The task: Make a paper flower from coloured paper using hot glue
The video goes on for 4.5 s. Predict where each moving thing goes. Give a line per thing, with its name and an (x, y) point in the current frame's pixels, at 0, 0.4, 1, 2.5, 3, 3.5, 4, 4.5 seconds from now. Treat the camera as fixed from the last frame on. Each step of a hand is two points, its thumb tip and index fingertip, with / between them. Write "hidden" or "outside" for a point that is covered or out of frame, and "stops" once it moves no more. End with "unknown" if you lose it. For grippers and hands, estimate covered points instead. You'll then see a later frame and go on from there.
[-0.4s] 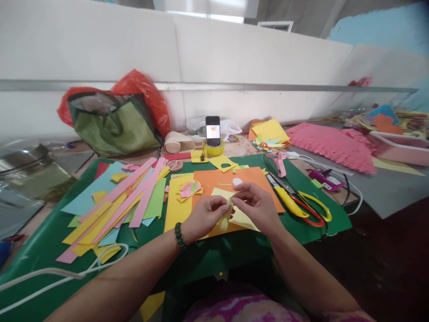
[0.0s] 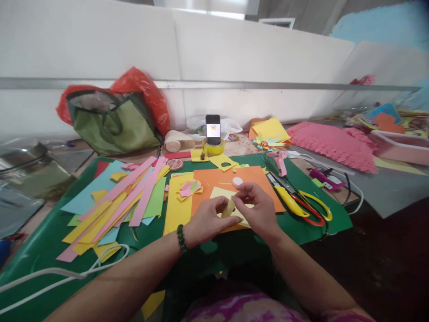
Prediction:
pale yellow paper strip: (229, 208) (230, 206) (238, 201) (229, 207) (235, 217) (215, 211) stops
yellow utility knife: (288, 198) (288, 198) (288, 198) (288, 198) (288, 198) (285, 193) (294, 202) (267, 215)
right hand: (233, 197)/(235, 190) (236, 194)/(240, 189) (247, 189)/(252, 186) (238, 219)/(239, 211) (230, 213)/(238, 208) (283, 197)/(290, 199) (295, 210)/(291, 198) (272, 223)/(262, 208)

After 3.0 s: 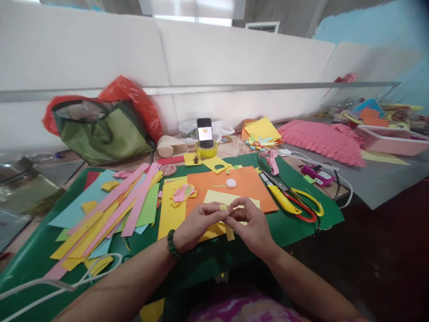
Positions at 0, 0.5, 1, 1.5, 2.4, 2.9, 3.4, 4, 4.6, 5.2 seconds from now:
pale yellow paper strip: (227, 220) (208, 215) (206, 214) (207, 214) (208, 214) (209, 212) (209, 216) (208, 215) (214, 209) (220, 210)
yellow utility knife: (280, 196) (277, 192) (284, 201) (257, 216) (257, 217) (256, 216) (246, 215) (256, 207) (263, 196) (264, 204)
left hand: (232, 214)/(231, 218) (221, 196)/(219, 205) (217, 194)/(218, 203) (218, 195)/(220, 205) (218, 195)/(226, 198) (220, 196)/(221, 207) (224, 200)/(226, 206) (223, 201)/(224, 211) (226, 203)/(226, 211) (228, 208)/(230, 217)
right hand: (222, 216)/(230, 210) (276, 196)/(283, 197) (285, 209)/(281, 198) (264, 223)/(254, 209) (264, 224)/(255, 209) (263, 222)/(255, 208) (251, 219)/(247, 206) (262, 214)/(259, 200) (251, 200)/(250, 193) (232, 197)/(230, 194)

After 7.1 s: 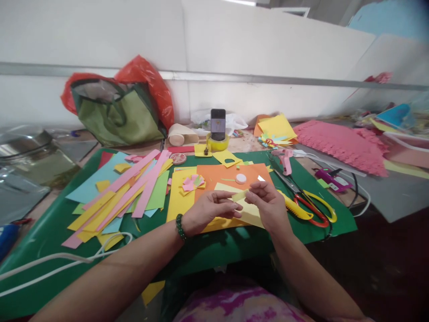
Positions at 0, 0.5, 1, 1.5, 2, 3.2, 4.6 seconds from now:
pale yellow paper strip: (239, 196) (238, 197) (238, 202) (237, 203) (236, 204) (238, 204) (227, 200)
left hand: (242, 205)/(238, 198) (242, 203)/(239, 202) (242, 205)/(236, 207) (241, 204)/(238, 204) (244, 208)/(241, 206) (240, 210)/(243, 201) (228, 196)/(238, 201)
right hand: (246, 192)/(251, 188) (245, 194)/(250, 190) (240, 200)/(242, 191) (239, 200)/(244, 193) (235, 204)/(241, 195) (242, 198)/(244, 193) (229, 206)/(234, 193)

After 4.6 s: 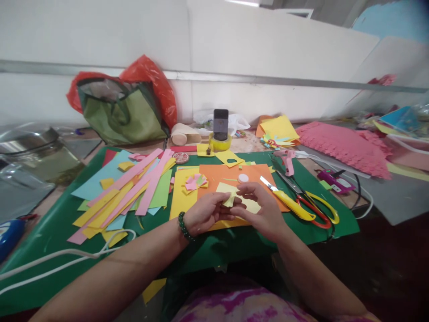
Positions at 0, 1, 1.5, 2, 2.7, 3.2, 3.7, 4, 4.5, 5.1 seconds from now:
pale yellow paper strip: (230, 199) (232, 198) (239, 202) (230, 194) (229, 186) (230, 186) (231, 189) (229, 189) (229, 187) (226, 186)
yellow utility knife: (288, 200) (288, 200) (288, 200) (284, 197) (274, 211) (270, 209) (257, 205) (287, 193) (295, 192) (295, 192)
left hand: (231, 195)/(240, 200) (238, 192)/(237, 205) (249, 203)/(240, 218) (233, 191)/(229, 200) (231, 185)/(230, 197) (234, 186)/(232, 199) (237, 189)/(234, 201) (237, 188)/(234, 200) (237, 190)/(232, 198) (241, 190)/(236, 189)
right hand: (232, 204)/(237, 192) (228, 205)/(231, 187) (238, 198)/(240, 188) (279, 197)/(286, 195) (278, 220)/(268, 204) (275, 216)/(268, 202) (259, 214)/(259, 200) (285, 198)/(287, 187) (260, 188)/(258, 181) (231, 172)/(233, 175)

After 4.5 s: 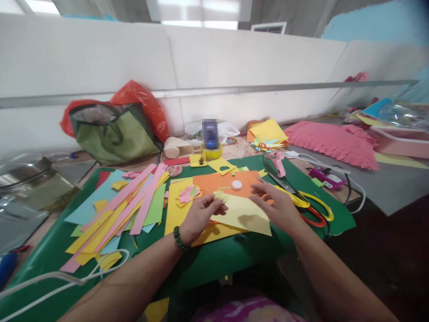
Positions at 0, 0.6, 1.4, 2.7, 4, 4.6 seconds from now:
pale yellow paper strip: (221, 197) (217, 196) hidden (215, 193) (215, 189) (223, 198)
small pale yellow paper pieces: hidden (222, 190) (195, 160) stops
left hand: (228, 199)/(225, 207) (232, 199)/(228, 197) (230, 213)/(233, 210) (218, 192)/(210, 176) (218, 189)/(214, 192) (225, 197)/(222, 200)
right hand: (251, 194)/(250, 187) (220, 182)/(224, 185) (192, 163)/(200, 165) (214, 191)/(214, 185) (218, 182)/(218, 185) (223, 197)/(229, 203)

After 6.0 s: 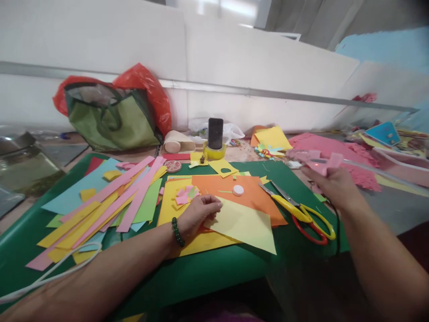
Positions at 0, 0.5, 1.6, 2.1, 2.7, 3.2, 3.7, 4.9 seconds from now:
pale yellow paper strip: (219, 202) (223, 209) (226, 212) (219, 196) (219, 197) (218, 200) (222, 196) (223, 200)
pink hot glue gun: (320, 165) (269, 221) (285, 189) (285, 180) (286, 171) stops
left hand: (227, 205)/(220, 207) (229, 211)/(225, 215) (233, 216)/(227, 218) (222, 196)/(217, 197) (223, 196)/(215, 198) (222, 197)/(214, 197) (225, 201)/(221, 201) (225, 201)/(220, 202)
right hand: (297, 170)/(304, 182) (262, 229)/(252, 220) (272, 193)/(270, 188) unknown

